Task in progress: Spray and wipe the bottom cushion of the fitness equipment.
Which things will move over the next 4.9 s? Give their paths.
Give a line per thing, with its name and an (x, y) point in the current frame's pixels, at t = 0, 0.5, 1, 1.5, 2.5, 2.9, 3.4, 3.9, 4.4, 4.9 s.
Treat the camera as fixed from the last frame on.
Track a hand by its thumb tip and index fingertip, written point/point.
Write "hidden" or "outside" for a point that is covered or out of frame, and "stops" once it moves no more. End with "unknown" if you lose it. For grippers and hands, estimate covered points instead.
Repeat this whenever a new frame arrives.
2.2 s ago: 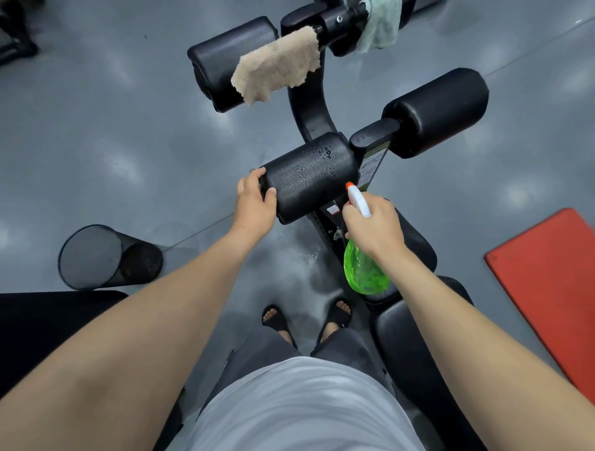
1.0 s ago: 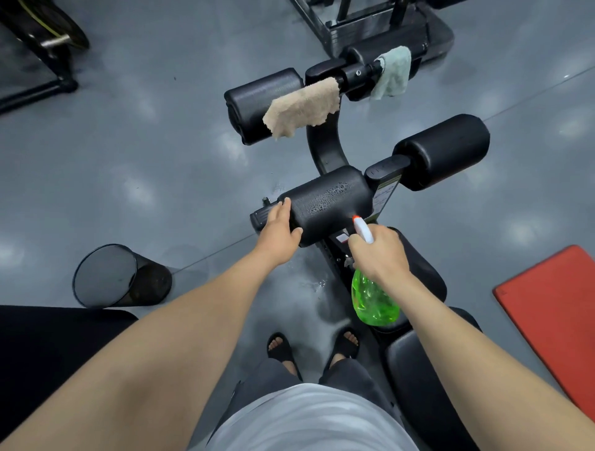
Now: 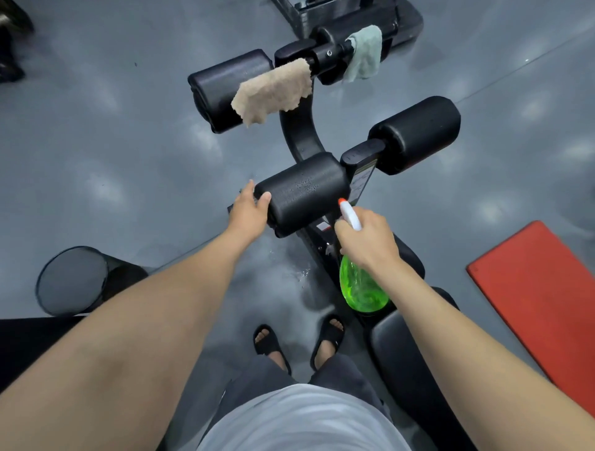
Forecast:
green spray bottle: (361, 276) (362, 270) (361, 275) (364, 262) (364, 257) (355, 274) (363, 258) (359, 252) (363, 248) (384, 258)
left hand: (265, 194)/(249, 181) (271, 211)/(252, 192) (268, 213)/(254, 190) (275, 206)/(255, 190) (270, 195)/(257, 187) (264, 201)/(257, 198) (255, 195)/(259, 196) (260, 218)/(262, 208) (261, 209)/(264, 197) (322, 189)/(328, 181)
right hand: (345, 225)/(352, 234) (345, 219)/(354, 228) (341, 225)/(348, 233) (346, 213)/(353, 221) (344, 207)/(352, 214) (322, 223)/(335, 229) (339, 209)/(349, 216) (333, 207)/(341, 211) (356, 201)/(364, 208) (388, 215)/(397, 219)

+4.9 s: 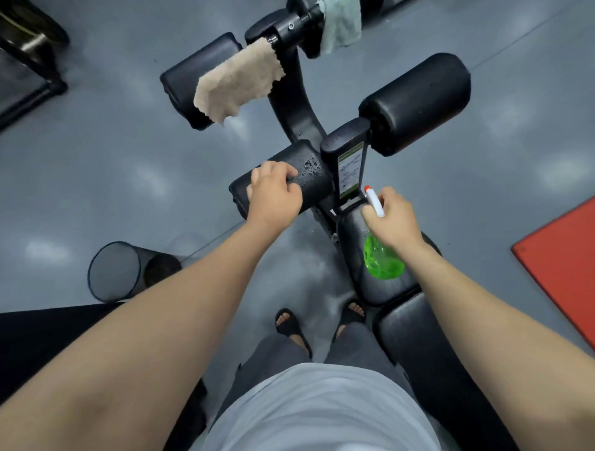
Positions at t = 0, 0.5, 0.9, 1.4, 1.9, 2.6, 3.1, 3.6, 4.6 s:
green spray bottle: (382, 249) (374, 221) (371, 219) (363, 221) stops
beige cloth: (239, 80) (239, 80) (239, 80) (239, 80) (245, 73) (202, 117) (241, 158) (284, 169) (323, 178)
black roller cushion: (284, 181) (279, 184) (279, 182) (283, 197) (283, 197) (283, 197) (283, 197) (283, 197) (285, 189)
left hand: (287, 186)/(295, 176) (296, 180)/(294, 155) (290, 178)/(293, 162) (244, 136)/(245, 120) (207, 77)/(213, 74) (168, 92)/(175, 89) (210, 138)/(208, 146) (235, 133)/(263, 157) (246, 203)/(245, 186)
right hand: (369, 207)/(379, 211) (385, 223)/(390, 221) (377, 203)/(384, 199) (319, 127)/(316, 123) (247, 91)/(249, 82) (186, 109)/(188, 103) (241, 133)/(255, 143) (280, 159)/(279, 153) (317, 178)/(315, 176)

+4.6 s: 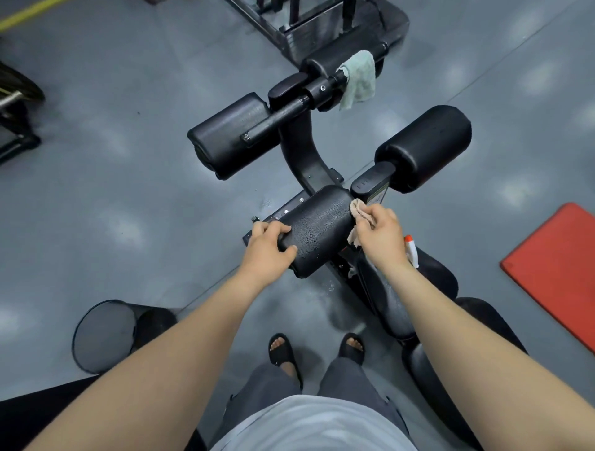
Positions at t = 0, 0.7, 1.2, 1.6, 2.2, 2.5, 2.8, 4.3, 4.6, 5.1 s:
beige cloth: (359, 218) (295, 242) (353, 209) (316, 229) (345, 215) (303, 248) (330, 218) (336, 204) (307, 232) (314, 227)
left hand: (293, 247)/(289, 231) (280, 237)/(282, 224) (272, 225)/(278, 221) (269, 224)/(279, 223) (268, 225)/(281, 225) (268, 225)/(281, 225) (268, 225)/(281, 226) (272, 231)/(276, 226) (275, 238)/(282, 231) (283, 247)/(284, 237)
right hand: (362, 218)/(358, 216) (295, 260)/(290, 241) (359, 209)/(360, 201) (313, 239)/(321, 225) (345, 223)/(353, 217) (301, 263)/(309, 249) (333, 226)/(336, 203) (343, 207)/(352, 200) (311, 236)/(319, 228) (326, 230)/(326, 224)

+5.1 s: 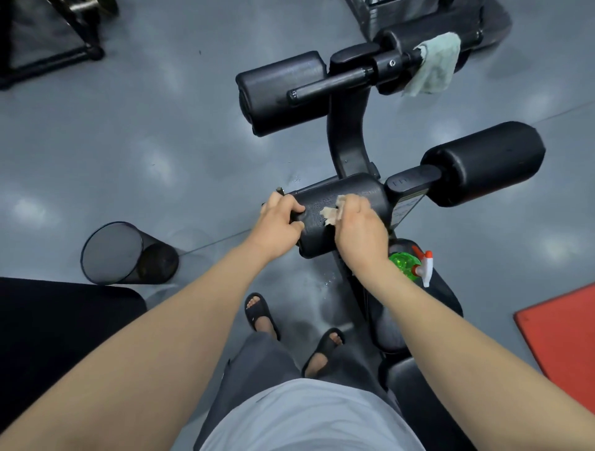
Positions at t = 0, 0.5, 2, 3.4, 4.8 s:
beige cloth: (334, 211) (352, 201) (349, 196) (303, 222) (343, 191)
left hand: (296, 221)/(301, 211) (300, 224)/(296, 198) (307, 244)/(295, 197) (307, 248)/(288, 200) (304, 237)/(289, 194)
right hand: (345, 217)/(348, 211) (371, 204)/(372, 199) (363, 193)/(361, 186) (311, 220)/(312, 210) (367, 208)/(348, 186)

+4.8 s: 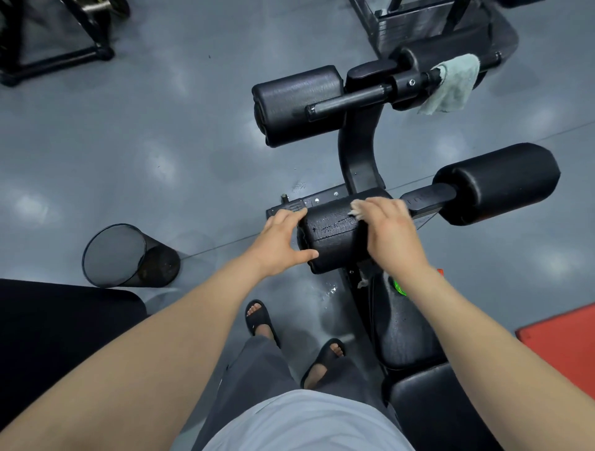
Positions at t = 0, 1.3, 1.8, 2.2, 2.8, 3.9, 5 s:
beige cloth: (357, 208) (349, 214) (361, 212) (320, 230) (329, 222) (335, 224) (352, 213)
left hand: (317, 253)/(303, 208) (317, 260)/(299, 209) (318, 260)/(300, 211) (320, 265)/(300, 213) (314, 245)/(301, 217) (322, 260)/(305, 215) (318, 254)/(303, 213)
right hand: (381, 226)/(363, 203) (371, 226)/(353, 209) (382, 226)/(364, 209) (336, 243)/(322, 228) (350, 233)/(333, 218) (356, 235)/(338, 220) (375, 228)/(358, 208)

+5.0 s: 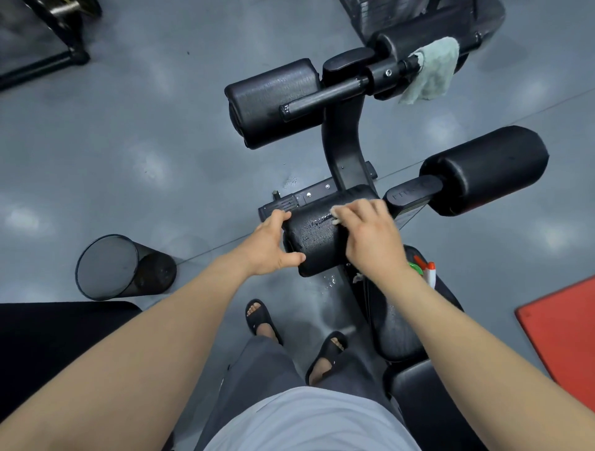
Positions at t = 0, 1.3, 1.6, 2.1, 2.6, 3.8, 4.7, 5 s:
beige cloth: (336, 215) (333, 212) (305, 224) (303, 227) (291, 234) (319, 221) (292, 233) (356, 204)
left hand: (304, 259)/(287, 217) (309, 271)/(286, 215) (308, 272)/(286, 217) (299, 251)/(288, 221) (302, 260)/(288, 216) (298, 252)/(290, 222) (302, 263)/(290, 219) (304, 265)/(286, 213)
right hand: (360, 229)/(342, 209) (348, 229)/(335, 213) (325, 238)/(308, 225) (320, 238)/(306, 231) (307, 248)/(293, 239) (340, 228)/(322, 220) (311, 248)/(296, 240) (376, 216)/(359, 207)

